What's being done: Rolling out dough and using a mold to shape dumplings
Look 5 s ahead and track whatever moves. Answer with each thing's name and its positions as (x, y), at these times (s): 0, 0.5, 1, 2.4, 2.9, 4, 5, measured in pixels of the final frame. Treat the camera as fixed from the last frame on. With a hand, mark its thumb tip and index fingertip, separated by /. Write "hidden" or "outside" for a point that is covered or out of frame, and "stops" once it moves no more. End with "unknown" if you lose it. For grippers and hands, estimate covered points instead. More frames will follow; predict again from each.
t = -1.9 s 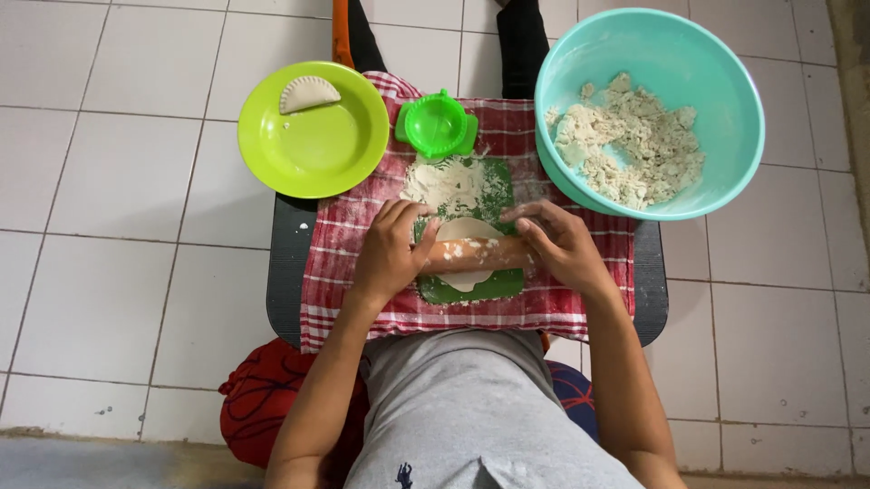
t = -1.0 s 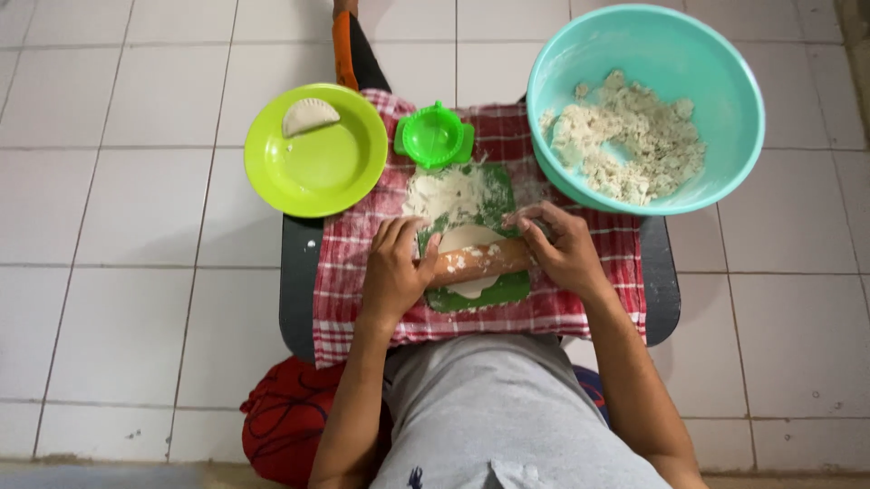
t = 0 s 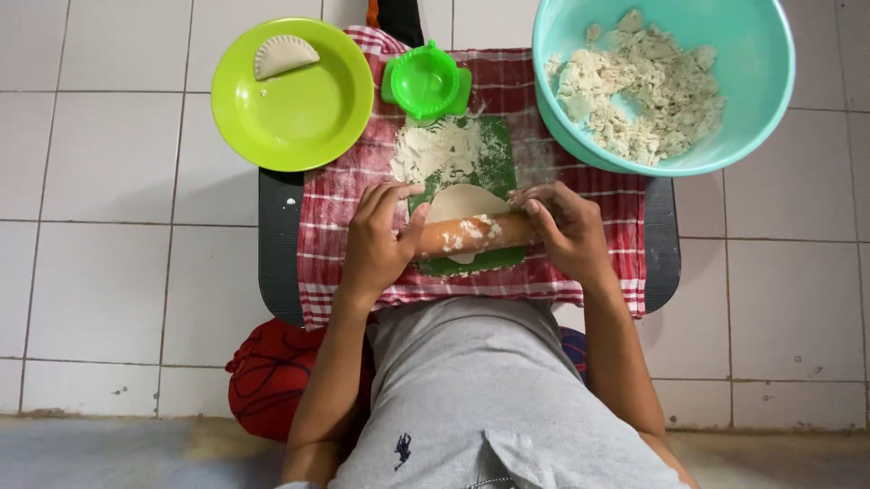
wooden rolling pin: (470, 234) (472, 251) (479, 254) (470, 219) (459, 194) (473, 236) (472, 228)
left hand: (425, 207)/(423, 190) (435, 231)/(418, 200) (433, 239)/(421, 208) (440, 183)/(434, 174) (436, 138)/(430, 135) (434, 220)/(433, 218) (457, 193)/(448, 176)
right hand: (530, 201)/(523, 203) (522, 225)/(512, 222) (532, 229)/(519, 223) (505, 186)/(501, 181) (484, 168)/(484, 163) (524, 196)/(517, 195) (502, 207)/(499, 199)

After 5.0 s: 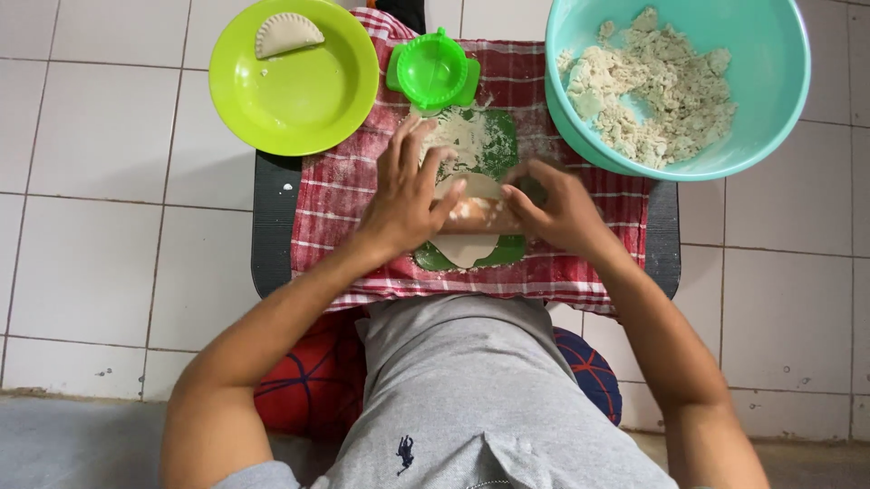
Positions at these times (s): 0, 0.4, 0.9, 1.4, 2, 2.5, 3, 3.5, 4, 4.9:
wooden rolling pin: (473, 216) (469, 184) (474, 201) (421, 195) (368, 191) (357, 187) stops
flat dough round: (466, 231) (466, 231) (466, 231) (466, 231) (466, 231) (464, 220) (469, 207) (472, 200) (471, 218) (471, 218)
left hand: (460, 178)/(451, 161) (446, 122)/(437, 105) (468, 197)/(461, 175) (420, 223)/(407, 184) (380, 218)/(353, 182) (469, 205)/(471, 149) (459, 192)/(466, 186) (444, 220)/(455, 210) (458, 244)/(452, 175) (443, 208)/(446, 186)
right hand: (505, 195)/(503, 187) (499, 139)/(500, 152) (500, 224)/(509, 184) (482, 211)/(496, 156) (479, 204)/(475, 170) (480, 192)/(478, 182) (493, 212)/(484, 202) (498, 231)/(493, 222) (467, 153)/(475, 129) (488, 190)/(490, 187)

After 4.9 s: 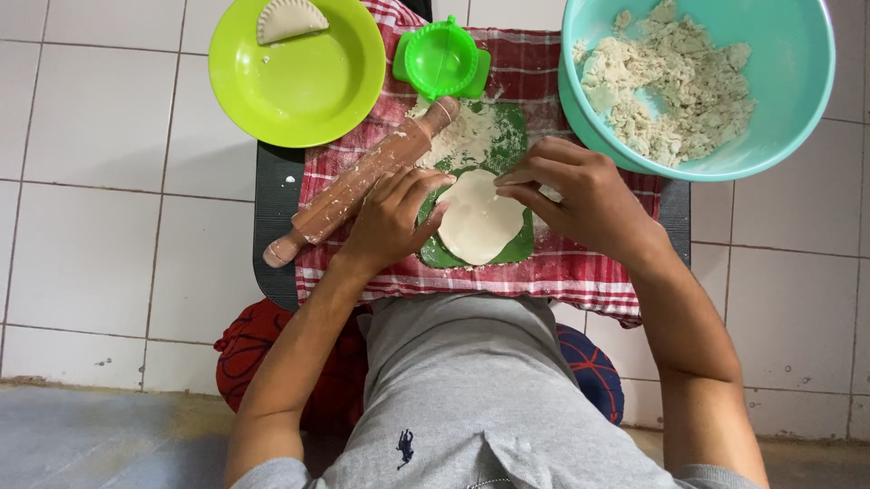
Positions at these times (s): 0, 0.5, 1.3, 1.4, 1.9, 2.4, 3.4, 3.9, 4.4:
wooden rolling pin: (362, 181) (362, 181) (362, 181) (362, 181) (362, 181) (376, 183) (480, 165) (486, 187) (489, 222)
left hand: (450, 205)/(453, 182) (450, 206)/(455, 183) (442, 199)/(445, 175) (448, 208)/(450, 181) (460, 255)/(461, 196) (391, 203)/(377, 158) (475, 144)/(464, 123) (465, 172)/(462, 151) (444, 233)/(460, 199)
right hand: (500, 189)/(501, 185) (466, 274)/(462, 221) (485, 282)/(486, 217) (487, 269)/(492, 201) (477, 253)/(496, 186) (536, 210)/(566, 155) (512, 183)/(511, 154) (517, 179)/(509, 148) (513, 236)/(511, 194)

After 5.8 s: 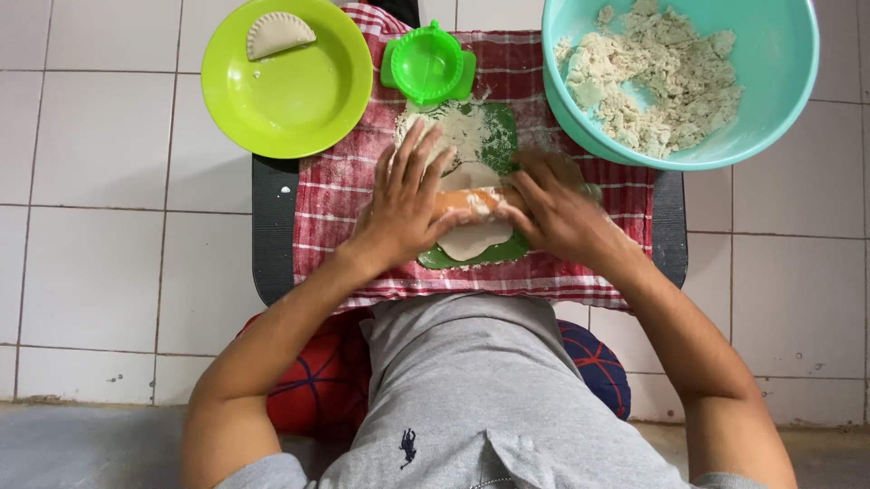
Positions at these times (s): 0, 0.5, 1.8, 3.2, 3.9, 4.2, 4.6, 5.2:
wooden rolling pin: (476, 205) (470, 173) (464, 182) (447, 232) (432, 243) (442, 253) (383, 211) (342, 213)
left hand: (470, 214)/(451, 151) (458, 144)/(450, 94) (436, 140)/(433, 117) (419, 213)/(412, 164) (399, 229)/(403, 178) (427, 273)/(434, 207) (389, 243)/(359, 204) (363, 232)/(325, 209)
right hand: (502, 211)/(506, 184) (504, 142)/(503, 146) (499, 174)/(500, 155) (501, 280)/(488, 261) (487, 310)/(469, 292) (496, 300)/(490, 256) (513, 199)/(536, 155) (455, 268)/(460, 242)

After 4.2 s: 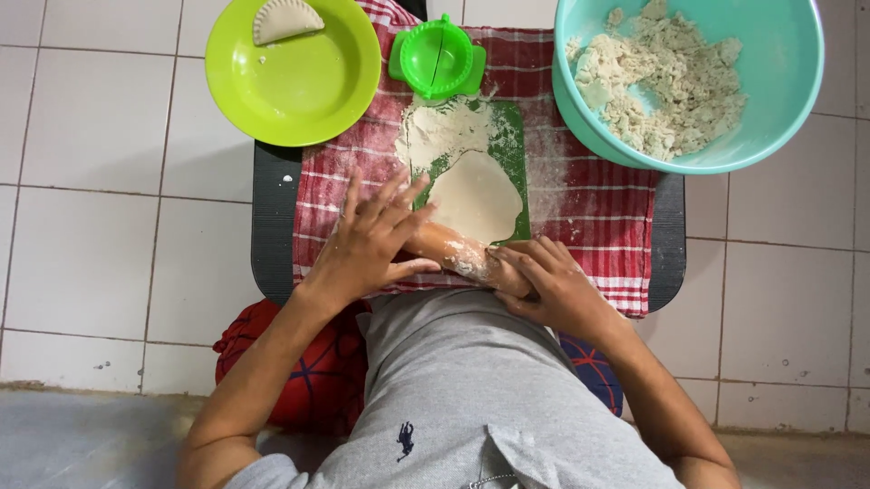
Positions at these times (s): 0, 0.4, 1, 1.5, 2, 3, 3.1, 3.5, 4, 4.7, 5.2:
wooden rolling pin: (446, 249) (388, 204) (346, 204) stops
flat dough round: (474, 201) (474, 201) (474, 201) (473, 203) (473, 197) (489, 187) (491, 195) (455, 178) (424, 186) (421, 198) (450, 194)
green dumpling mold: (438, 58) (438, 58) (438, 58) (438, 58) (438, 58) (438, 58) (438, 58) (438, 58) (429, 61) (450, 94) (491, 214)
left hand: (430, 268)/(439, 202) (393, 236)/(363, 196) (367, 224)/(329, 200) (388, 215)/(372, 173) (448, 259)/(456, 221) (469, 186)/(473, 172) (455, 172)/(461, 155) (436, 171)/(438, 160) (409, 185)/(414, 162) (386, 190)/(388, 150) (422, 175)/(423, 132)
right hand: (498, 297)/(494, 253) (520, 196)/(545, 152) (458, 263)/(464, 237) (462, 258)/(467, 242) (466, 254)/(467, 251) (508, 192)/(502, 188) (506, 190)/(503, 186) (467, 146)/(467, 152) (448, 52)/(456, 34) (466, 91)/(478, 67) (501, 174)/(501, 163)

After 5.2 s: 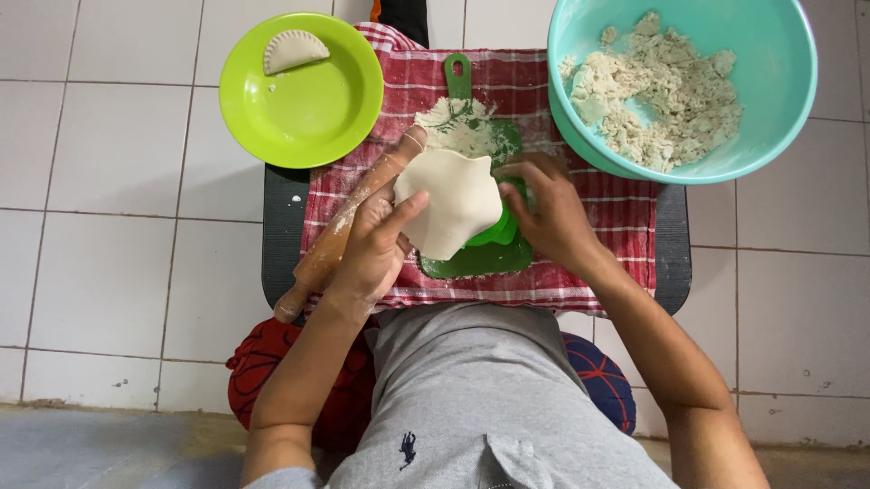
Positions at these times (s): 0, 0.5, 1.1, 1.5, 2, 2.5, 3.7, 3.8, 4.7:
flat dough round: (447, 202) (490, 198) (482, 209) (479, 213) (473, 210) (470, 213) (476, 224) stops
green dumpling mold: (489, 221) (470, 216) (470, 216) (470, 216) hidden hidden hidden hidden (478, 241)
left hand: (424, 187)/(425, 146) (484, 208)/(492, 197) (458, 246)/(465, 238) (442, 246)/(448, 242) (435, 263)/(444, 217) (452, 266)/(451, 230) (463, 277)/(463, 226) (462, 278)/(463, 226) (471, 278)/(463, 239)
right hand: (502, 185)/(502, 174) (544, 149)/(494, 169) (504, 185)/(493, 155) (496, 181)/(494, 153) (513, 172)/(510, 150) (520, 235)/(522, 199) (500, 278)/(500, 239) (499, 279)/(498, 237) (504, 271)/(504, 248)

